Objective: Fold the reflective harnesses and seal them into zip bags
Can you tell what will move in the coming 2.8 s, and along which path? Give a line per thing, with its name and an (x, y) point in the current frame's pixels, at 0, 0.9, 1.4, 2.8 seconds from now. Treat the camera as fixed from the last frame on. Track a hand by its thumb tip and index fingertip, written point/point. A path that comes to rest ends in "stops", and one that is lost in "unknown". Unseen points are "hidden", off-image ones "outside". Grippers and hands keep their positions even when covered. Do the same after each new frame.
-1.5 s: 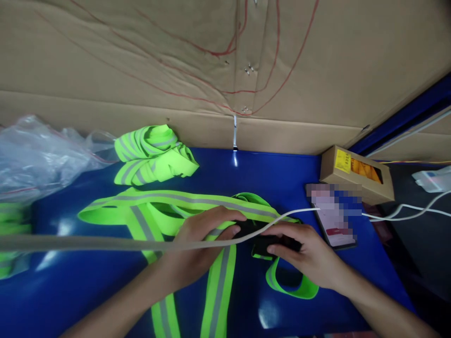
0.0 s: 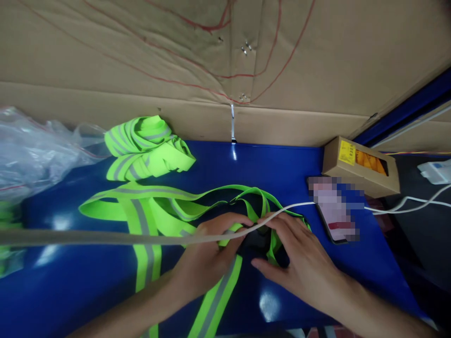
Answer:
left hand: (246, 231)/(253, 229) (234, 217)/(240, 214) (235, 224)/(244, 218) (239, 223)/(246, 220)
right hand: (259, 254)/(259, 223) (268, 240)/(265, 225) (272, 254)/(269, 261) (253, 254)/(251, 247)

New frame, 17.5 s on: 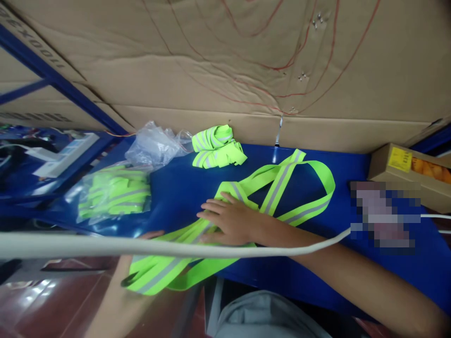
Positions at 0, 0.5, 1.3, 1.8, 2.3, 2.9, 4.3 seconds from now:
neon green reflective harness: (236, 211) (238, 225) (246, 212) (251, 214) (258, 217) (271, 223) (266, 203)
left hand: (168, 261)/(154, 233) (178, 260)/(166, 231) (210, 306)/(236, 280) (242, 308)/(257, 290) (270, 310)/(279, 292) (281, 309)/(285, 287) unknown
right hand: (199, 239)/(197, 215) (239, 258)/(224, 209) (300, 199)/(291, 181) (269, 183)/(279, 183) (290, 142)/(281, 139) (276, 192)/(280, 192) (252, 211)/(242, 197)

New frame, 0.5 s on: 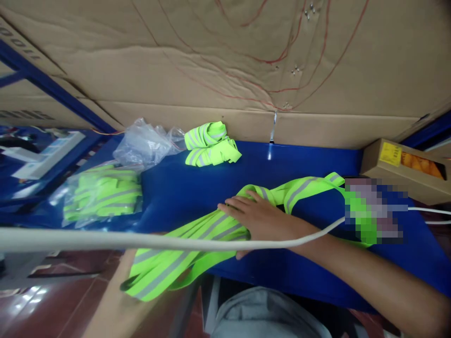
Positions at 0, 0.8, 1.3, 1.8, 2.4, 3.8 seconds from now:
neon green reflective harness: (233, 223) (241, 211) (246, 212) (253, 215) (266, 221) (261, 201)
left hand: (170, 262)/(158, 232) (205, 306)/(231, 279) (238, 307)/(253, 287) (266, 307)/(274, 289) (277, 306)/(280, 284) unknown
right hand: (234, 257)/(218, 208) (295, 196)/(285, 178) (264, 181)/(274, 181) (284, 139)/(276, 136) (271, 190)/(275, 189) (247, 209)/(237, 196)

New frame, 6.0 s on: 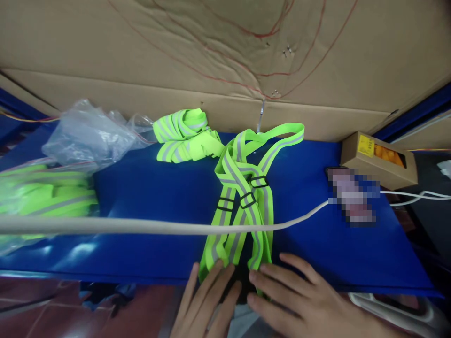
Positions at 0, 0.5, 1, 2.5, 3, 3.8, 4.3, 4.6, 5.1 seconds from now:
neon green reflective harness: (243, 195) (249, 197) (254, 196) (267, 189) (265, 190) (275, 195) stops
left hand: (231, 309)/(242, 287) (249, 320)/(252, 278) (221, 278)/(233, 253) (297, 217)/(294, 211) (293, 221)/(290, 220) (295, 234)/(293, 234) (302, 218)/(296, 220) (300, 220)/(298, 219) (296, 222)/(293, 220)
right hand: (269, 322)/(249, 303) (289, 294)/(266, 271) (286, 287)/(260, 271) (290, 254)/(293, 259) (303, 308)/(289, 266) (285, 272)/(289, 270) (280, 287)/(275, 245) (283, 276)/(276, 251) (291, 270)/(285, 265)

